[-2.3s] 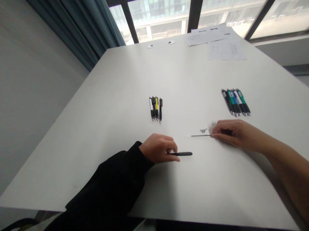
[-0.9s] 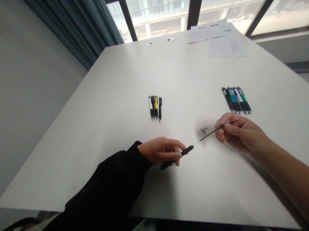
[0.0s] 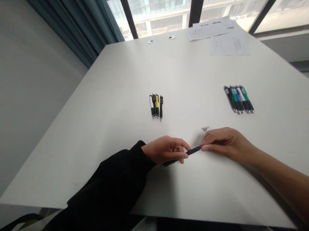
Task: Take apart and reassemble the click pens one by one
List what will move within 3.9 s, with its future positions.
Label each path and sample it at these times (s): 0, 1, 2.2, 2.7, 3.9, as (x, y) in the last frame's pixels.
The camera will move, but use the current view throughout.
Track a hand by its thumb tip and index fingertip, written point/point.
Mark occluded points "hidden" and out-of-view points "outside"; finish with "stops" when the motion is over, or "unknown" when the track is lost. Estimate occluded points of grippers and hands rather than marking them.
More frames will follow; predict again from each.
small pen spring: (205, 127) (205, 127) (204, 141) hidden hidden
silver cone pen tip: (205, 130) (205, 130) (205, 130) (205, 130) (201, 143)
right hand: (202, 149)/(202, 151) (208, 129)/(207, 129) (210, 142)/(206, 143) (204, 145)/(201, 145) (203, 144)/(202, 144)

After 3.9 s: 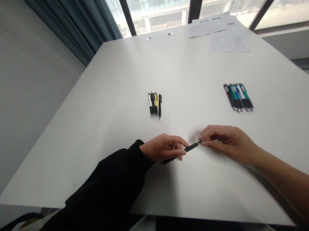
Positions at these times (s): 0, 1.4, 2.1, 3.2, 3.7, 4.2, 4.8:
black click pen: (180, 153) (180, 154) (180, 154) (181, 154) (189, 135) (188, 144) (189, 143)
left hand: (189, 155)/(189, 151) (189, 156)/(190, 153) (189, 156)/(190, 152) (188, 159)/(189, 153) (180, 142)/(177, 136) (185, 127)/(183, 118) (190, 137)/(190, 115)
right hand: (202, 143)/(201, 143) (200, 144)/(200, 149) (200, 147)/(200, 149) (199, 148)/(206, 154) (205, 132)/(215, 145) (192, 164)/(191, 159) (190, 163)/(196, 159)

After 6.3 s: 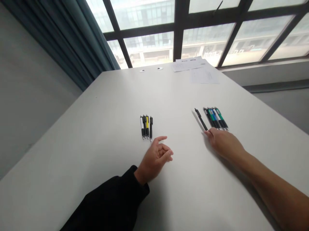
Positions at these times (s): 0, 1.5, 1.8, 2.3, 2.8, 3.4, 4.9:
black click pen: (151, 128) (151, 128) (151, 128) (151, 128) (151, 128) (156, 129) (176, 146)
left hand: (174, 151)/(168, 140) (174, 154)/(172, 148) (174, 154)/(173, 149) (175, 154)/(173, 149) (154, 141)/(150, 138) (152, 141)/(154, 139) (160, 148)/(158, 149)
right hand: (207, 132)/(211, 137) (208, 129)/(216, 121) (208, 129)/(216, 123) (206, 130)/(213, 122) (204, 132)/(207, 126) (197, 141)/(195, 140) (194, 146)/(194, 152)

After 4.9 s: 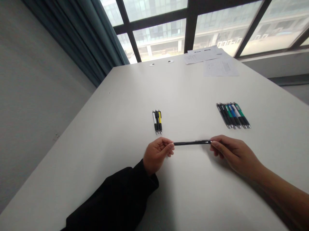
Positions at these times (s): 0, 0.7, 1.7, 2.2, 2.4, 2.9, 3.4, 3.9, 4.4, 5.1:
black click pen: (192, 142) (191, 143) (193, 147) (193, 149) (192, 149) (193, 145) (191, 142) (192, 142) (193, 145) (192, 147)
left hand: (176, 143)/(173, 145) (172, 142)/(172, 149) (173, 143)/(170, 159) (173, 144)/(168, 165) (173, 144)/(168, 164) (174, 143)/(174, 152) (174, 144)/(173, 145) (174, 144)/(173, 144) (174, 143)/(173, 154) (174, 142)/(171, 162)
right hand: (212, 143)/(210, 149) (212, 144)/(218, 158) (213, 145)/(222, 163) (213, 146)/(224, 166) (213, 146)/(223, 165) (214, 145)/(220, 158) (213, 144)/(215, 152) (212, 144)/(213, 148) (212, 143)/(219, 157) (212, 144)/(220, 159)

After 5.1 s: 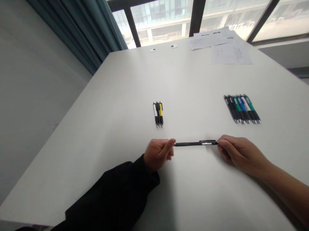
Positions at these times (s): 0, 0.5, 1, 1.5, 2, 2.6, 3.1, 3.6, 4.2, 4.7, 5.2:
black click pen: (196, 144) (198, 141) (195, 140) (185, 161) (187, 167) (187, 166) (186, 166) (186, 167) (186, 167) (185, 167) (182, 164)
silver cone pen tip: hidden hidden hidden hidden (206, 162) (207, 160) hidden hidden hidden (210, 155) (210, 152)
left hand: (175, 138)/(171, 158) (178, 139)/(176, 148) (177, 143)/(176, 141) (190, 145)/(193, 152) (204, 168)/(197, 179) (202, 166)/(198, 178) (202, 167)/(197, 179) (203, 167)/(197, 180) (203, 167)/(198, 179) (200, 162)/(204, 159) (199, 160)/(198, 158)
right hand: (218, 140)/(225, 156) (219, 139)/(223, 151) (217, 140)/(220, 144) (205, 182)/(214, 177) (206, 162)/(216, 174) (207, 165)/(203, 159) (206, 163)/(210, 168) (207, 163)/(209, 166) (206, 163)/(206, 166) (209, 158)/(206, 155) (208, 155)/(210, 156)

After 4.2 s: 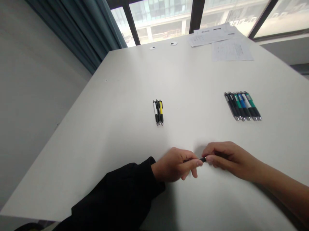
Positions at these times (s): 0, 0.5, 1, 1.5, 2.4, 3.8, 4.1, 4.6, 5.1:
black click pen: (186, 164) (186, 164) (182, 161) (182, 159) (170, 160) (160, 149) (169, 153) (188, 162) (197, 155)
silver cone pen tip: hidden (210, 152) (210, 149) (206, 143) stops
thin ink refill: hidden hidden (201, 152) (201, 150) (202, 152) (193, 146) stops
left hand: (203, 164)/(198, 175) (200, 159)/(204, 156) (199, 157)/(198, 155) (200, 156)/(198, 154) (189, 157)/(189, 159) (182, 149)/(182, 144) (183, 150)/(183, 138) (200, 167)/(208, 154) (196, 166)/(192, 151)
right hand: (206, 160)/(206, 163) (209, 155)/(206, 152) (208, 151)/(210, 153) (209, 147)/(202, 145) (218, 152)/(220, 155) (220, 147)/(215, 147) (219, 147)/(215, 146) (209, 162)/(212, 166) (220, 157)/(220, 160)

